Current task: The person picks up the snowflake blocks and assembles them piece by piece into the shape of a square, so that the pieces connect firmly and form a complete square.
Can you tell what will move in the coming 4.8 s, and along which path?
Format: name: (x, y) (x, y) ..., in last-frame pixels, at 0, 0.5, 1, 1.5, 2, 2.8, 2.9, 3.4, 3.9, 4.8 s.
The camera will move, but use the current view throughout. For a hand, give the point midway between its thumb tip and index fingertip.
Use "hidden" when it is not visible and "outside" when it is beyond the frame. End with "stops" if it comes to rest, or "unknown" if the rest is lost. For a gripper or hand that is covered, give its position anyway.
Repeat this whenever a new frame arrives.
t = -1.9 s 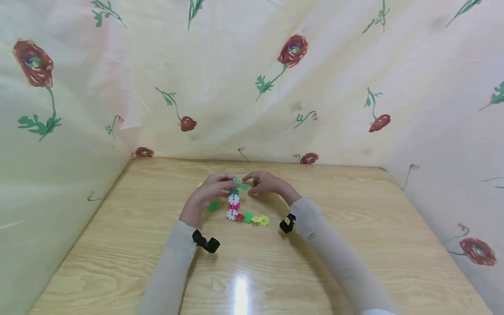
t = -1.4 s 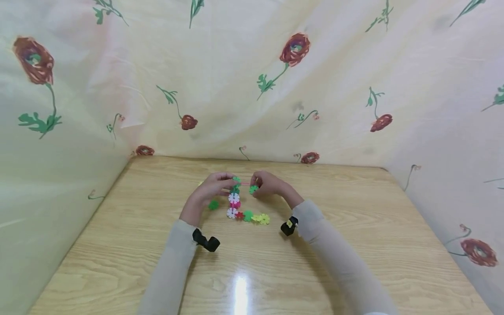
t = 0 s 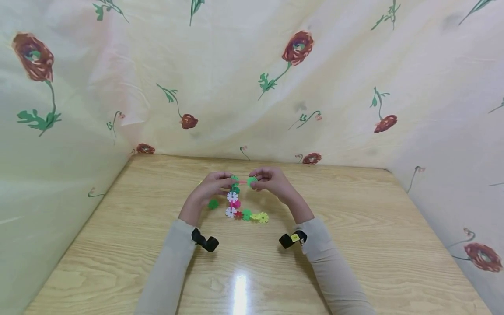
multicolored snowflake block chain: (232, 204) (228, 205) (230, 205) (231, 206) (232, 205) (231, 205) (231, 204) (228, 203) (225, 203) (217, 201)
light green snowflake block: (252, 181) (250, 184) (251, 183) (249, 182) (249, 181) (247, 179) (248, 179) (247, 180) (245, 179) (241, 181)
right hand: (258, 181) (257, 183) (257, 182) (256, 180) (258, 179) (256, 179) (256, 179) (255, 179) (255, 179) (252, 190)

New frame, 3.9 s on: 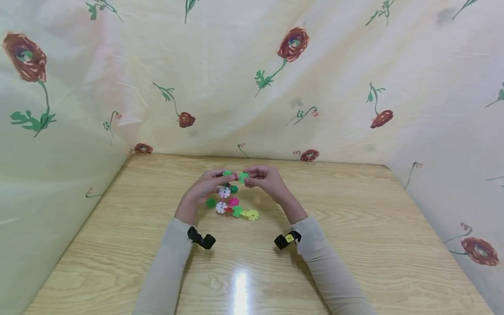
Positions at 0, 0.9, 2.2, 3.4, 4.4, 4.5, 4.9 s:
pink snowflake block: (234, 202) (234, 202) (245, 199) (248, 192) (249, 177) stops
right hand: (252, 176) (250, 188) (253, 199) (256, 191) (258, 177) stops

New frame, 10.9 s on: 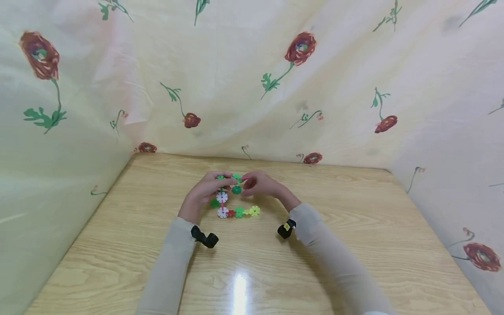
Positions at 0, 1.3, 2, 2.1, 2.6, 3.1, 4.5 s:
dark green snowflake block: (236, 189) (241, 194) (246, 192) (247, 192) (249, 189) (252, 181) (246, 172)
right hand: (248, 188) (249, 195) (254, 192) (254, 192) (258, 190) (260, 181) (255, 172)

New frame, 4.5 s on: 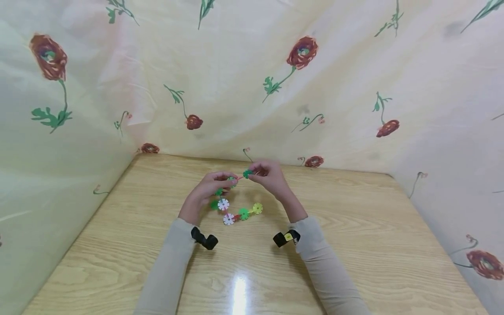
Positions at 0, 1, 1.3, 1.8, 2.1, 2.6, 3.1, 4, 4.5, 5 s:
multicolored snowflake block chain: (226, 212) (225, 212) (225, 212) (226, 212) (230, 214) (223, 217) (213, 214) stops
light green snowflake block: (232, 179) (233, 180) (232, 180) (234, 180) (235, 186) (227, 188) (218, 186) stops
pink snowflake block: (239, 178) (239, 179) (239, 179) (241, 178) (241, 179) (234, 180) (227, 181) stops
dark green snowflake block: (247, 174) (247, 174) (246, 174) (248, 175) (248, 174) (240, 177) (232, 176) stops
green snowflake block: (214, 205) (214, 205) (214, 205) (214, 205) (214, 205) (214, 205) (214, 205) (218, 207) (228, 205) (235, 201)
left hand: (245, 180) (246, 180) (246, 181) (248, 181) (249, 180) (245, 180) (235, 177) stops
right hand: (256, 174) (255, 174) (255, 175) (256, 175) (255, 175) (248, 179) (241, 190) (227, 207) (238, 206) (245, 201)

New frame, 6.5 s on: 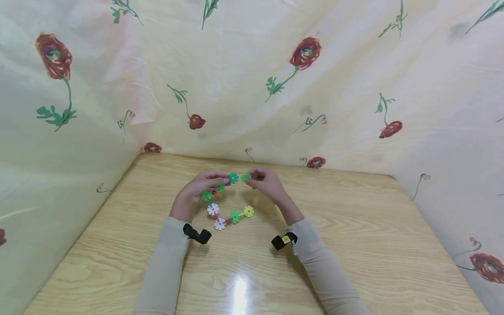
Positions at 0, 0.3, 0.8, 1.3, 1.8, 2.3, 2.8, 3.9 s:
multicolored snowflake block chain: (217, 217) (217, 216) (220, 215) (231, 216) (239, 219) stops

